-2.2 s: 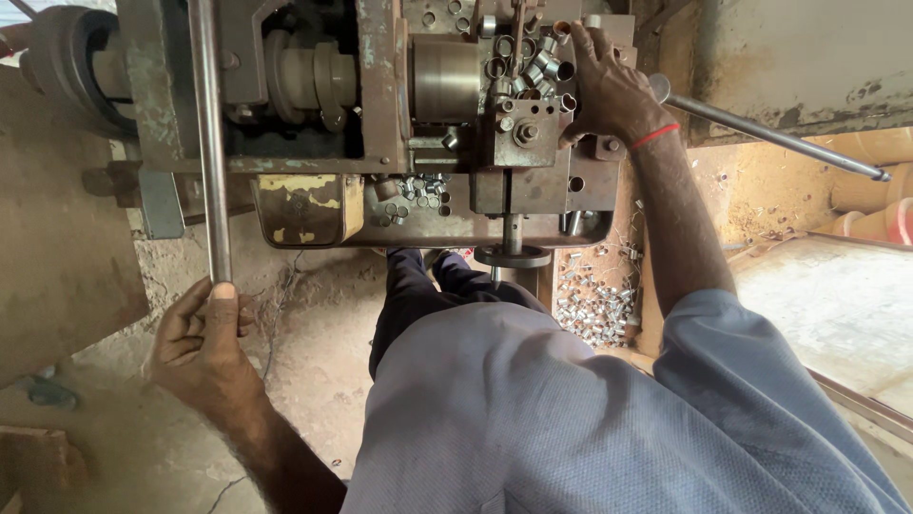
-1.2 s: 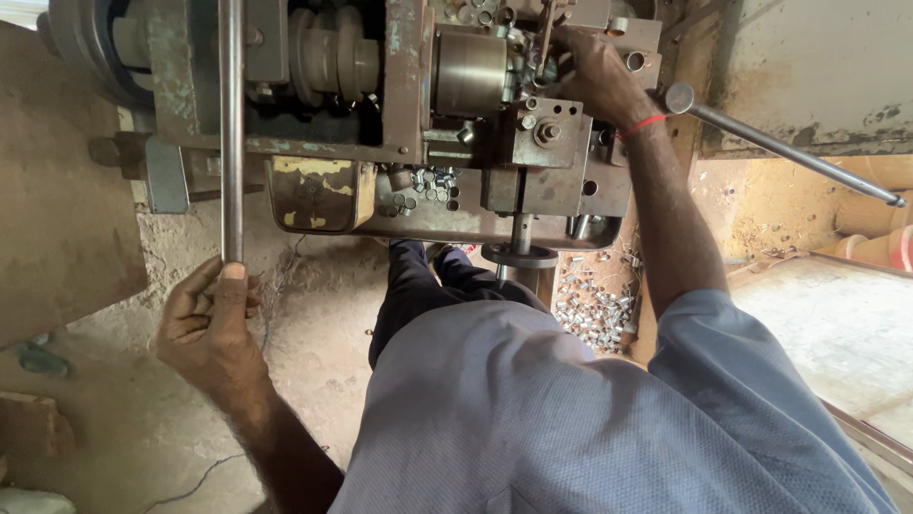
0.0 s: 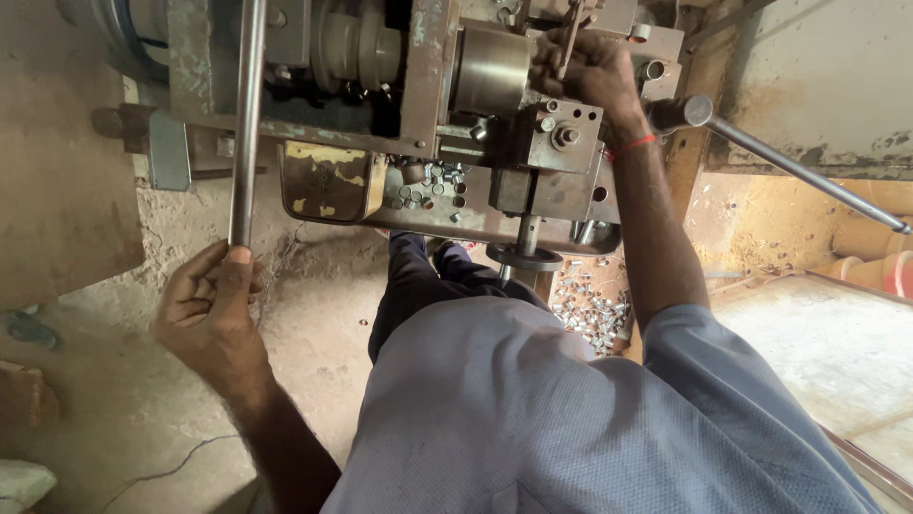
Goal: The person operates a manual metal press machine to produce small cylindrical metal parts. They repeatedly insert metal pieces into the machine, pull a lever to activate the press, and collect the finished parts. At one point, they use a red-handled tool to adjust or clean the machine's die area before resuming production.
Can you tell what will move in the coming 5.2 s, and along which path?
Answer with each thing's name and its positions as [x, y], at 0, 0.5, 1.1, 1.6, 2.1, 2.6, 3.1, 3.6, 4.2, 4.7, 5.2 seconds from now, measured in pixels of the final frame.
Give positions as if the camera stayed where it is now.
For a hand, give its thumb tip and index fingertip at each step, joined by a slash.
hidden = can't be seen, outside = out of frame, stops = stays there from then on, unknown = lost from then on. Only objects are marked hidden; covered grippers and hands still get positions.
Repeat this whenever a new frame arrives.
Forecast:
long steel lever with red cloth tie: [248, 121] [225, 112] [221, 115] [217, 121] [212, 125] [222, 129] [222, 134] [215, 143] [211, 160] [212, 142] [209, 134]
steel lever with round hub: [805, 171] [805, 171] [805, 171] [805, 171] [805, 171] [805, 171] [805, 171] [805, 171] [805, 171] [805, 171] [773, 167]
small metal ring: [599, 194] [599, 194] [599, 194] [599, 194] [599, 194] [605, 172] hidden hidden hidden hidden hidden
left hand: [237, 252]/[225, 245] [223, 266]/[213, 258] [220, 273]/[210, 270] [217, 272]/[207, 266] [213, 273]/[207, 266] [222, 270]/[212, 261] [218, 266]/[213, 266] [212, 271]/[206, 271] [211, 275]/[195, 270] [203, 267]/[185, 255] [198, 264]/[192, 257]
right hand: [561, 62]/[552, 43] outside [583, 88]/[593, 99] [591, 88]/[606, 76] [597, 188]/[605, 165] [602, 171]/[605, 163] [592, 133]/[600, 135] [657, 139]/[632, 136] [427, 209]/[450, 163] [472, 208]/[475, 195] [813, 193]/[853, 160]

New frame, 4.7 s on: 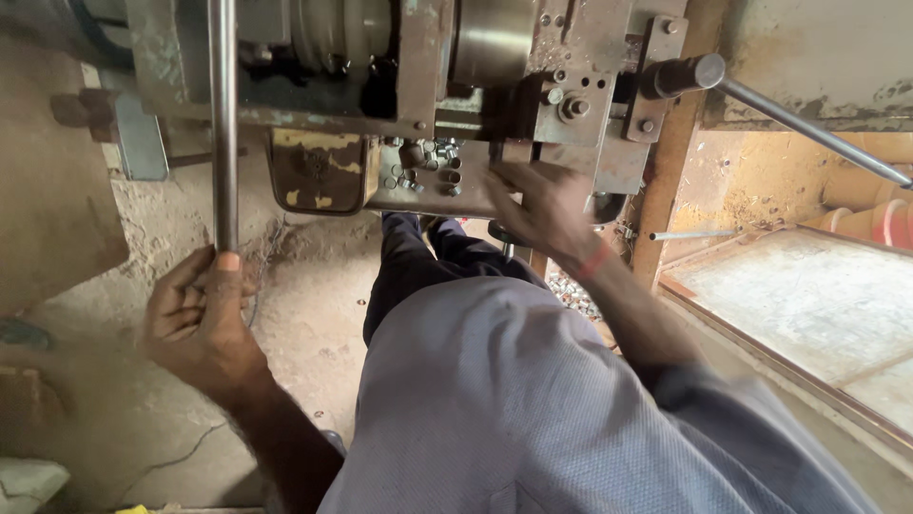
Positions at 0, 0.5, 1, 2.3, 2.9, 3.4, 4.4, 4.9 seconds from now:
long steel lever with red cloth tie: [224, 121] [220, 112] [220, 114] [186, 103] [176, 145] [188, 277] [152, 304] [134, 320]
steel lever with round hub: [813, 131] [799, 134] [763, 159] [676, 202] [698, 188] [650, 261] [633, 249] [646, 236]
left hand: [225, 257]/[204, 245] [219, 255]/[212, 247] [265, 263]/[246, 245] [247, 269]/[230, 245] [144, 295]/[149, 296] [90, 345]/[115, 330] [164, 313]/[134, 299] [177, 344]/[144, 335]
right hand: [495, 184]/[498, 170] [841, 163]/[886, 128] [789, 200]/[818, 215] [683, 254]/[684, 286] [675, 224]/[710, 233] [612, 192]/[619, 201] [591, 229]/[596, 247] [599, 216]/[604, 233]

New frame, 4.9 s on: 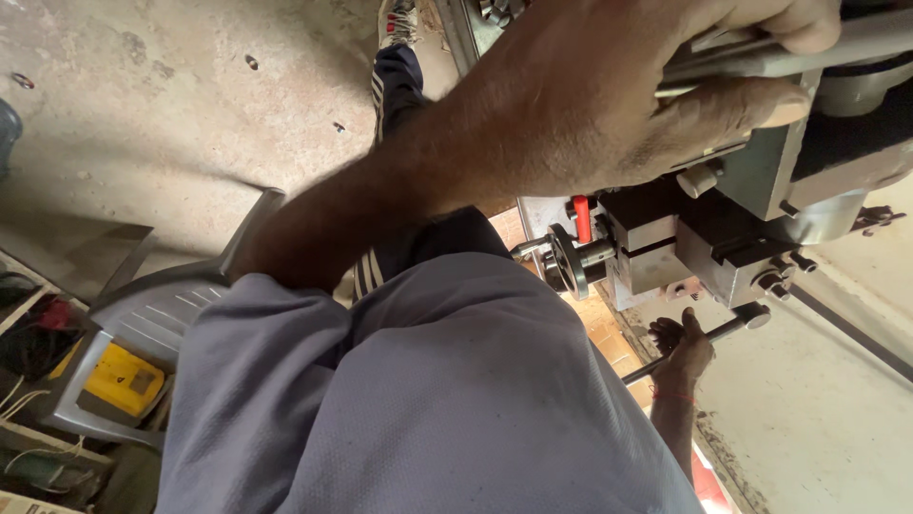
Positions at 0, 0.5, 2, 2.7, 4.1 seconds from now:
long steel lever with red cloth tie: [842, 43] [805, 65] hidden [744, 99] outside
steel lever with round hub: [685, 351] [693, 355] [701, 365] [681, 375] [729, 370]
dark metal handwheel: [568, 261] [568, 261] [568, 261] [568, 261] [598, 255]
left hand: [755, 129]/[777, 64] [712, 146]/[747, 80] unknown
right hand: [689, 310]/[671, 319] [696, 315]/[679, 323] [713, 320]/[693, 329] [743, 329]/[766, 343] [632, 239]/[631, 239]

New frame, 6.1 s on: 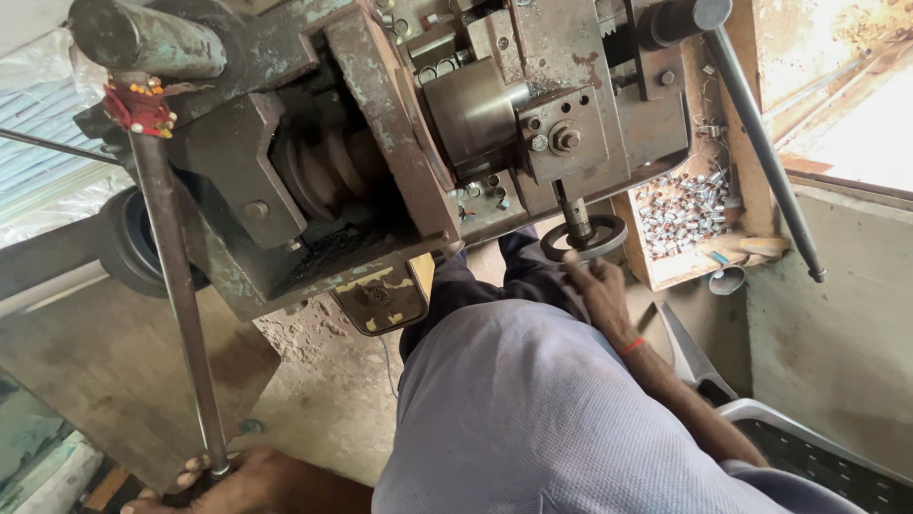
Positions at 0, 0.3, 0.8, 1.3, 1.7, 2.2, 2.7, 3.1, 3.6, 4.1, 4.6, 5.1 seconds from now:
left hand: [135, 508]/[124, 511] [125, 497]/[149, 482] [132, 503]/[164, 487] [132, 511]/[166, 485] outside/[156, 486] [121, 510]/[151, 486] [206, 470]/[159, 505] [190, 466]/outside [171, 470]/[123, 512] outside/[150, 490] [126, 513]/[151, 490] [133, 513]/[147, 485]
right hand: [574, 256]/[570, 275] [635, 233]/[599, 253] [649, 223]/[611, 259] [647, 219]/[619, 259] [643, 212]/[619, 253] [594, 249]/[595, 245] [596, 249]/[596, 227] [550, 270]/[545, 270] [575, 263]/[573, 280] [649, 227]/[618, 266] [601, 245]/[595, 280] [563, 277]/[559, 285]

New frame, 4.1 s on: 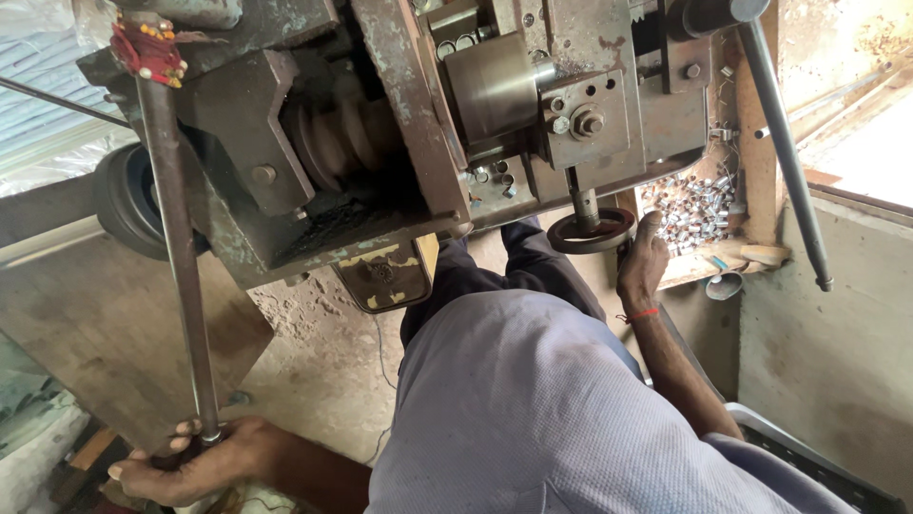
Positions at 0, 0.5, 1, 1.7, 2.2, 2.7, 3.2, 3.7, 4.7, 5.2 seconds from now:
left hand: [113, 475]/[141, 451] [115, 472]/[141, 451] [122, 473]/[137, 446] [112, 479]/[142, 459] [114, 475]/[141, 452] [115, 477]/[147, 456] [145, 466]/[126, 460] [184, 440]/[138, 474] [112, 478]/[144, 453] [162, 447]/[115, 474]
right hand: [661, 218]/[625, 257] [609, 234]/[600, 270] [568, 264]/[563, 273] [605, 237]/[605, 232] [653, 217]/[616, 247] [659, 215]/[626, 256] [610, 234]/[605, 234] [581, 236]/[576, 234] [652, 218]/[615, 256] [657, 211]/[624, 255]

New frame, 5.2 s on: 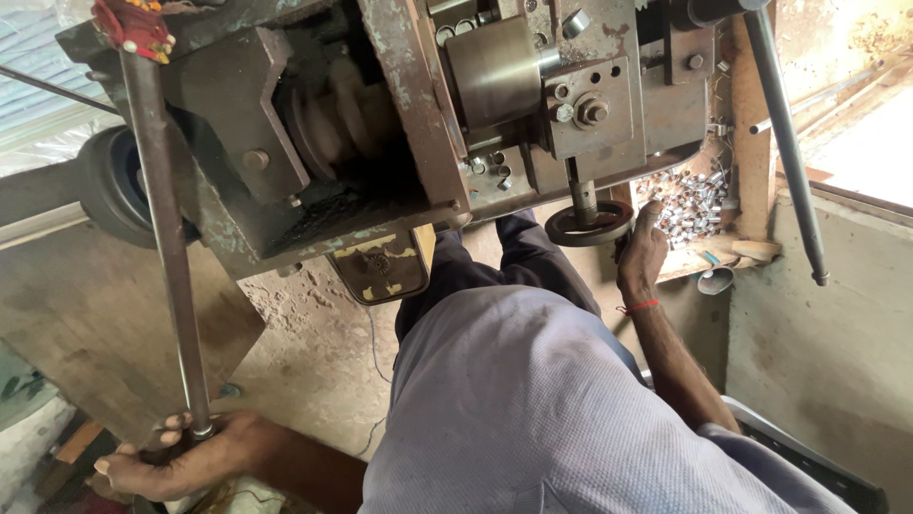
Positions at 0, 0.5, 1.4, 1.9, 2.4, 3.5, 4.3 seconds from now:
left hand: [155, 435]/[105, 462] [125, 457]/[111, 449] [96, 475]/[125, 451] [134, 458]/[130, 451] [108, 470]/[132, 447] [134, 459]/[120, 454] [150, 440]/[119, 449]
right hand: [662, 202]/[627, 247] [624, 233]/[617, 230] [585, 231]/[582, 227] [658, 211]/[612, 226] [661, 205]/[622, 249] [549, 243]/[550, 243] [662, 209]/[615, 232]

